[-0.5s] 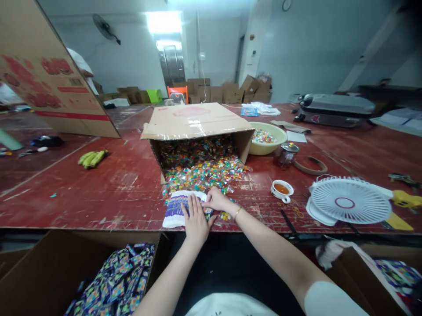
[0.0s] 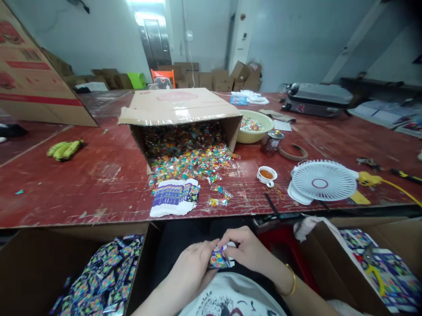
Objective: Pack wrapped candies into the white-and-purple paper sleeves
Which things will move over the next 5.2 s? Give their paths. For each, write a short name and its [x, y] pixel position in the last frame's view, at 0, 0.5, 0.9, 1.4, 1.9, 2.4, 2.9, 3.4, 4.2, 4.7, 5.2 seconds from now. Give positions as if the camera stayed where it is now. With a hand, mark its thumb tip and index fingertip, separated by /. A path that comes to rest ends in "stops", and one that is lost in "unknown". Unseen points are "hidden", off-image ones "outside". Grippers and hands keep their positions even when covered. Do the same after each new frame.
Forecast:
white-and-purple paper sleeve: [220, 256] [221, 246] [216, 242] [217, 241] [201, 228] [212, 225] [217, 228] [221, 237] [222, 234] [205, 241] [108, 258]
clear packet of red, yellow and green candies: [214, 202] [214, 202] [214, 202] [214, 202] [214, 202] [237, 214] [220, 222] hidden hidden hidden hidden
left hand: [215, 269]/[219, 248] [225, 256]/[216, 228] [223, 251]/[210, 226] [223, 250]/[208, 215] [211, 223]/[212, 223] [216, 232]/[209, 219] [221, 237]/[213, 217] [222, 246]/[219, 227] [223, 244]/[218, 220] [206, 244]/[205, 234] [111, 262]/[106, 255]
right hand: [225, 248]/[218, 250] [225, 228]/[226, 232] [224, 228]/[218, 230] [221, 230]/[218, 229] [223, 227]/[222, 213] [242, 210]/[241, 207] [225, 217]/[223, 222] [223, 228]/[218, 226] [226, 227]/[222, 224] [214, 237]/[216, 236] [215, 242]/[214, 245]

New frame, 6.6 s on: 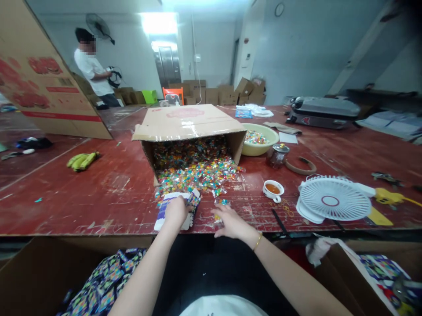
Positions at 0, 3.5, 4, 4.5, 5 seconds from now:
white-and-purple paper sleeve: [192, 205] [224, 257] [182, 242] [197, 249] [207, 245]
clear packet of teal and orange candies: [224, 203] [224, 203] [224, 203] [235, 227] [226, 228]
left hand: [190, 208]/[184, 206] [236, 265]/[223, 231] [198, 246]/[197, 235] [216, 253]/[203, 238] [225, 238]/[214, 229]
right hand: [216, 236]/[210, 212] [229, 255]/[223, 245] unknown

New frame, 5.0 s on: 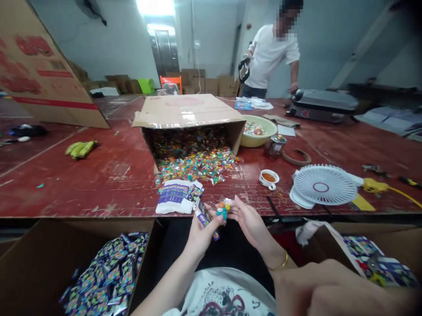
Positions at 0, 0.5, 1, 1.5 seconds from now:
white-and-purple paper sleeve: [207, 221] [208, 218] [211, 218] [199, 217]
left hand: [223, 215]/[213, 209] [224, 218]/[213, 210] [230, 221]/[218, 212] [214, 219]/[204, 216]
right hand: [235, 198]/[225, 205] [224, 209]/[220, 210] [224, 208]/[225, 211] [226, 202]/[228, 211]

